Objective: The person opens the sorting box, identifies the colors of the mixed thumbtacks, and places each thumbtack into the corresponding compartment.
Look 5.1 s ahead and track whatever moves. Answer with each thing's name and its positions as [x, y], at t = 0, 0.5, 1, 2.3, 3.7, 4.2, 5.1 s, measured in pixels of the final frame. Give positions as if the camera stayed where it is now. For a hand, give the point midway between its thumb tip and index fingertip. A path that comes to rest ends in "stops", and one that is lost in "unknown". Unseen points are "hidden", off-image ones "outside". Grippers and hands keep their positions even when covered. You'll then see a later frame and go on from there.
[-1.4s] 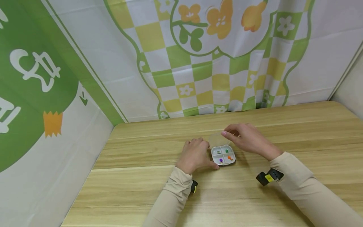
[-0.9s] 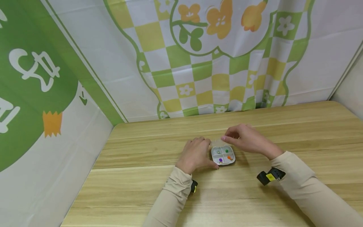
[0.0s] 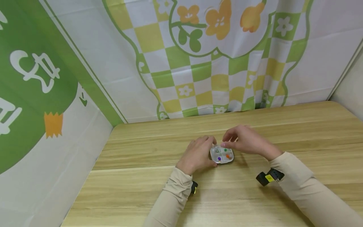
right hand: [216, 144] [215, 147] [216, 153] [218, 150] stops

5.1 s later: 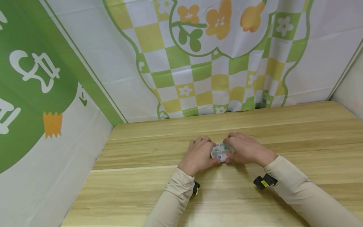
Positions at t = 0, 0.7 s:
small sorting box with clear hinged lid: [222, 153] [218, 145]

